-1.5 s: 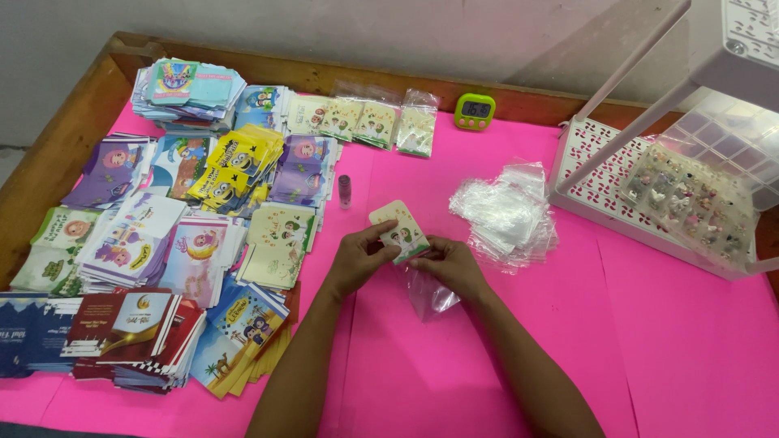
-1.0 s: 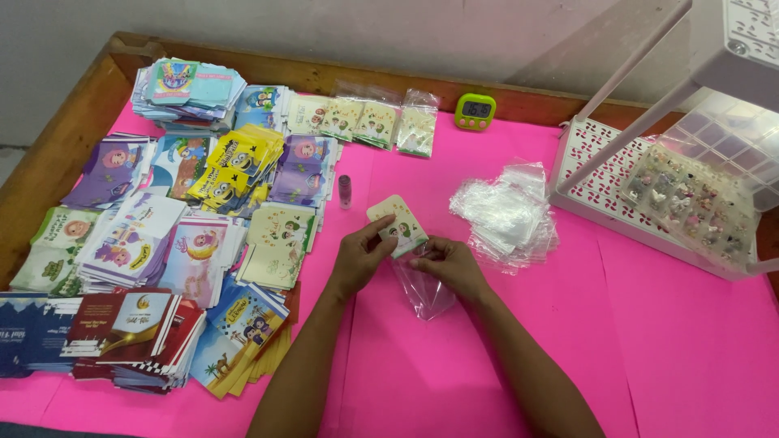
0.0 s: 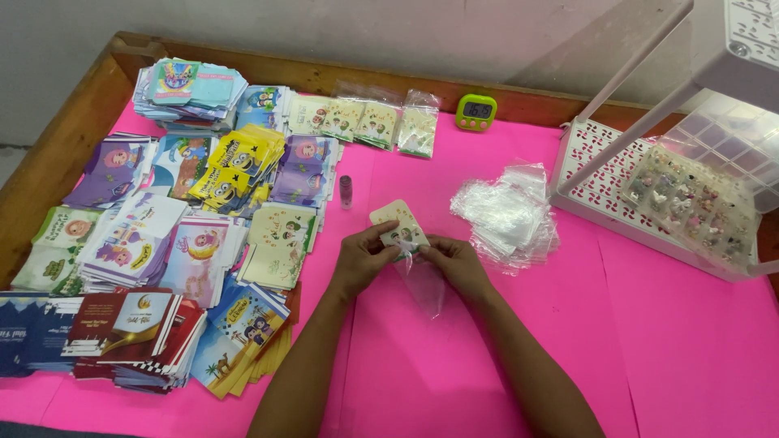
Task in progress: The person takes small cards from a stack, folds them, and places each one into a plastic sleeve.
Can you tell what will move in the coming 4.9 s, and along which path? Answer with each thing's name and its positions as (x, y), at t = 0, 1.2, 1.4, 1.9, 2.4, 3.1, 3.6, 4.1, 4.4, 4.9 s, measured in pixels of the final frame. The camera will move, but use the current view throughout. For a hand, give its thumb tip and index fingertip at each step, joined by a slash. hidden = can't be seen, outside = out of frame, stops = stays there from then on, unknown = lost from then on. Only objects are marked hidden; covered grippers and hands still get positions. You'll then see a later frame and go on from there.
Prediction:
folded cream illustrated card: (399, 227) (406, 238) (409, 240) (411, 245) (415, 249) (409, 247) (409, 249) (411, 259) stops
left hand: (401, 250)/(399, 222) (386, 235)/(389, 214) (382, 232)/(390, 217) (383, 235)/(392, 222) (402, 243)/(401, 226) (390, 237)/(391, 218) stops

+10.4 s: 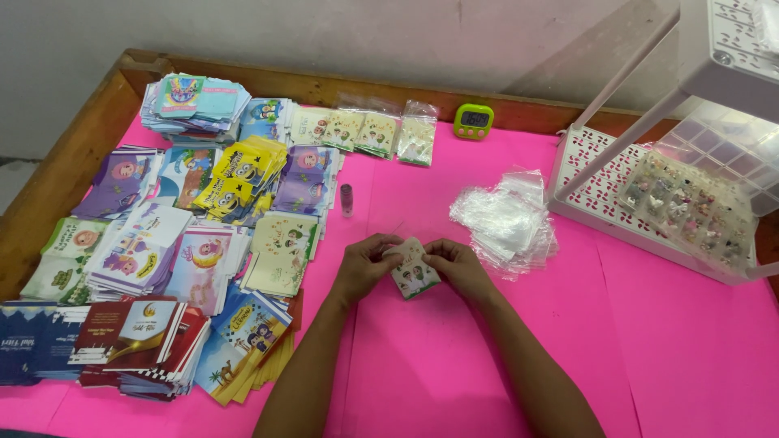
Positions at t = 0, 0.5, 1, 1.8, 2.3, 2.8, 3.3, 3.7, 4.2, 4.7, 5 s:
folded cream illustrated card: (411, 268) (411, 240) (412, 207) (414, 147) (416, 146) (417, 140) stops
clear plastic sleeve: (409, 262) (411, 233) (413, 202) (415, 140) (418, 138) (418, 134) stops
left hand: (404, 257)/(403, 240) (395, 252)/(381, 215) (384, 246)/(379, 220) (387, 248)/(393, 238) (389, 248)/(395, 238) (388, 246)/(394, 238) (387, 246)/(393, 238) (387, 247)/(393, 239) (387, 246)/(394, 240) (387, 246)/(393, 238) (374, 241)/(380, 236)
right hand: (417, 262)/(415, 257) (422, 253)/(422, 250) (422, 224)/(426, 222) (424, 172)/(428, 172) (430, 163)/(433, 164) (432, 152)/(437, 154) (427, 152)/(433, 146) (412, 152)/(425, 141) (416, 142)/(429, 133) (407, 182)/(420, 157) (405, 220)/(407, 209)

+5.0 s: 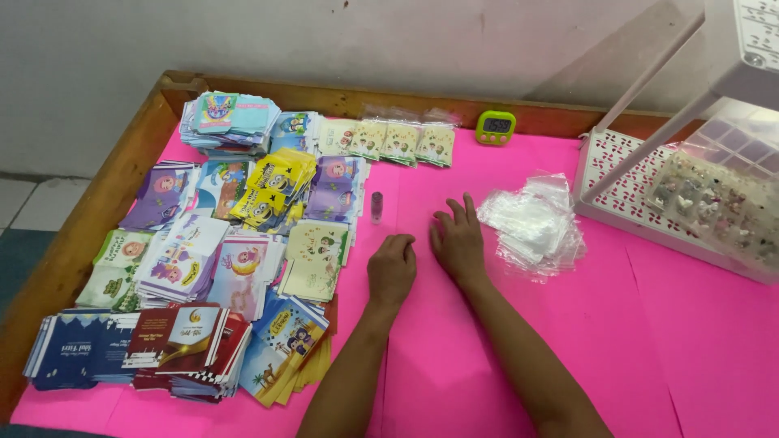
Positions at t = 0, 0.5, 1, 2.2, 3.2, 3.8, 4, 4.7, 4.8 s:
cream card with white back: (314, 259) (314, 259) (318, 256) (431, 275) (437, 289) (445, 286) stops
glue stick: (376, 207) (376, 207) (376, 207) (376, 207) (376, 207) (375, 212) (371, 203) (399, 216) (401, 211)
left hand: (406, 246)/(412, 241) (345, 245)/(344, 240) (346, 246)/(344, 251) (410, 245)/(416, 239) (385, 230)/(360, 211) (391, 213)/(382, 216) (390, 210)/(380, 211) (416, 228)/(395, 198) (419, 234)/(393, 198)
right hand: (434, 225)/(436, 214) (441, 265)/(445, 250) (442, 265)/(445, 250) (469, 246)/(452, 241) (453, 262)/(448, 246) (454, 261)/(448, 246) (455, 259)/(449, 245) (456, 255)/(460, 254) (456, 255)/(461, 255)

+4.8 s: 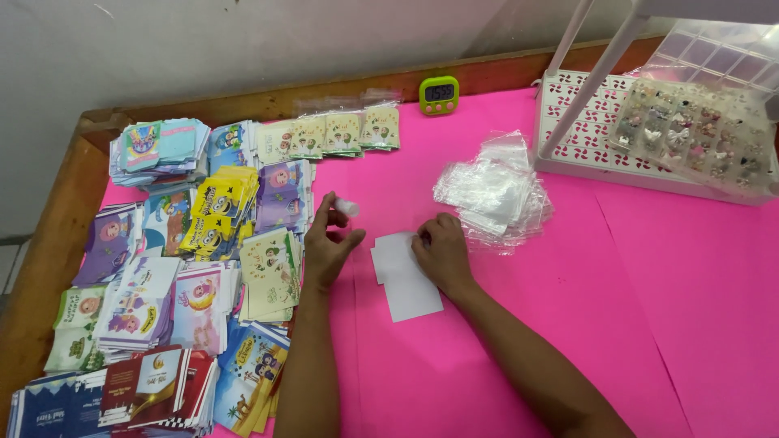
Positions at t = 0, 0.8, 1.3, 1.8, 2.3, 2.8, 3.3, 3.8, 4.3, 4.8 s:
cream card with white back: (408, 276) (402, 272) (405, 274) (409, 268) (412, 265) (413, 268) (410, 266) (402, 264) (398, 263) (390, 280)
glue stick: (344, 208) (361, 190) (359, 207) (364, 226) (373, 231) (372, 238) (370, 236) (370, 247) (373, 260) (359, 237)
left hand: (364, 230)/(333, 196) (356, 204)/(354, 189) (362, 218)/(364, 211) (374, 235)/(367, 229) (377, 235)/(371, 224) (379, 244)/(377, 233) (375, 244)/(374, 232) (376, 257)/(374, 241) (373, 273)/(378, 256) (364, 243)/(362, 231)
right hand: (417, 238)/(422, 237) (419, 236)/(421, 233) (418, 237)/(421, 234) (419, 232)/(421, 231) (409, 232)/(410, 230) (390, 258)/(398, 237) (390, 258)/(395, 236) (388, 256)/(392, 236) (387, 255)/(392, 235) (381, 273)/(384, 258)

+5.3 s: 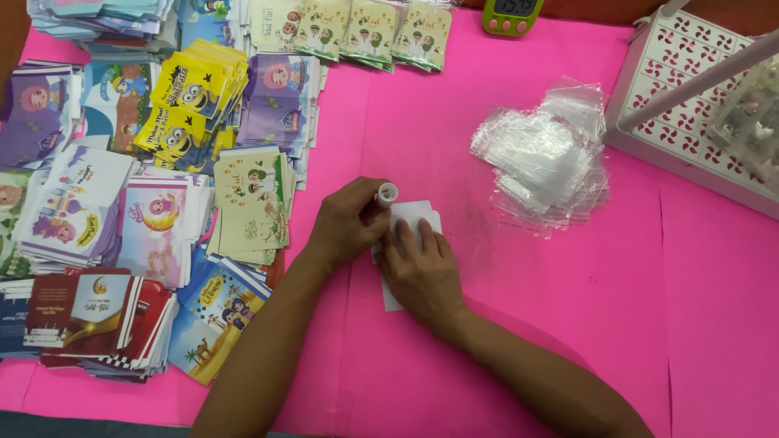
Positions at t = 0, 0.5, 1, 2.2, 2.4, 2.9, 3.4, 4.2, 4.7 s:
glue stick: (386, 197) (409, 194) (431, 192) (357, 148) (344, 140) stops
left hand: (390, 212)/(390, 190) (404, 211)/(410, 184) (425, 208)/(432, 184) (370, 153)/(359, 138) (357, 146)/(343, 138) (349, 171)/(327, 147) (372, 210)/(379, 211) (396, 222)/(395, 221) (395, 240)/(398, 223)
right hand: (375, 249)/(383, 229) (376, 250)/(386, 227) (379, 250)/(393, 238) (376, 246)/(391, 199) (390, 227)/(407, 188) (424, 206)/(414, 186) (428, 204)/(416, 201) (422, 206)/(415, 203) (421, 205)/(414, 203)

